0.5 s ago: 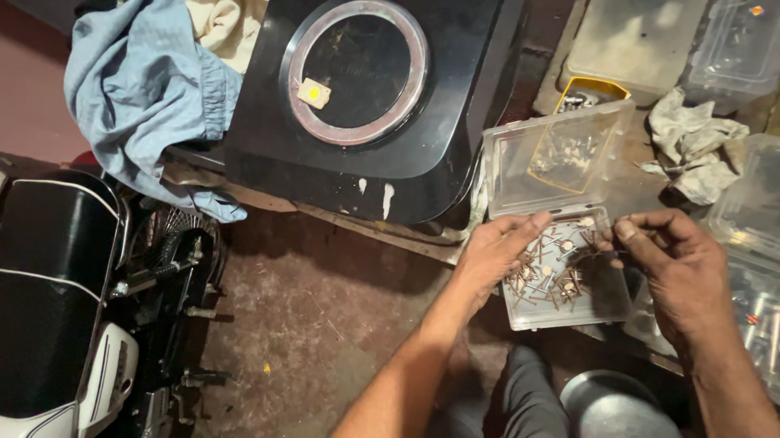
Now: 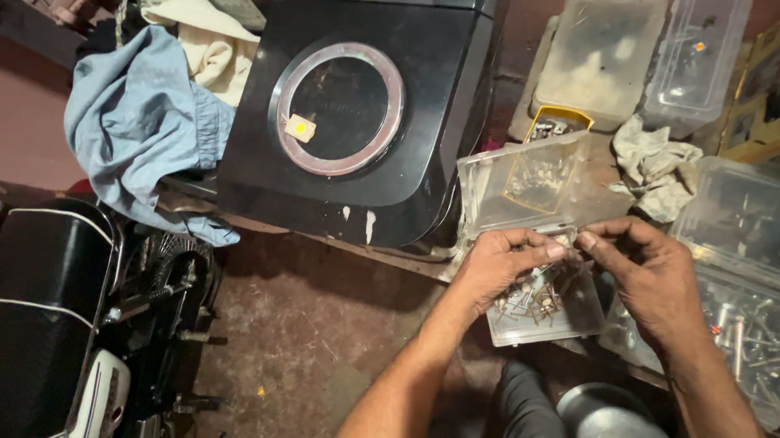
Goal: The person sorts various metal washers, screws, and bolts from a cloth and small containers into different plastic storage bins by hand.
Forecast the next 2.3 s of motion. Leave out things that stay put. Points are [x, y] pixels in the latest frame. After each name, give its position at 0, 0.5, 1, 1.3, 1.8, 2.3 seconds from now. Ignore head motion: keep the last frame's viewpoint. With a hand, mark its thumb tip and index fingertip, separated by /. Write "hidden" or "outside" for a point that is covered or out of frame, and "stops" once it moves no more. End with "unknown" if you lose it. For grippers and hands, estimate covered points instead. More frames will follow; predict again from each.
small thin metal wire clip: [572, 240] [653, 240] outside outside outside outside
left hand: [558, 251]/[559, 252] [637, 235]/[635, 235] outside outside outside outside
right hand: [590, 243]/[587, 234] [677, 250]/[667, 239] outside outside outside outside

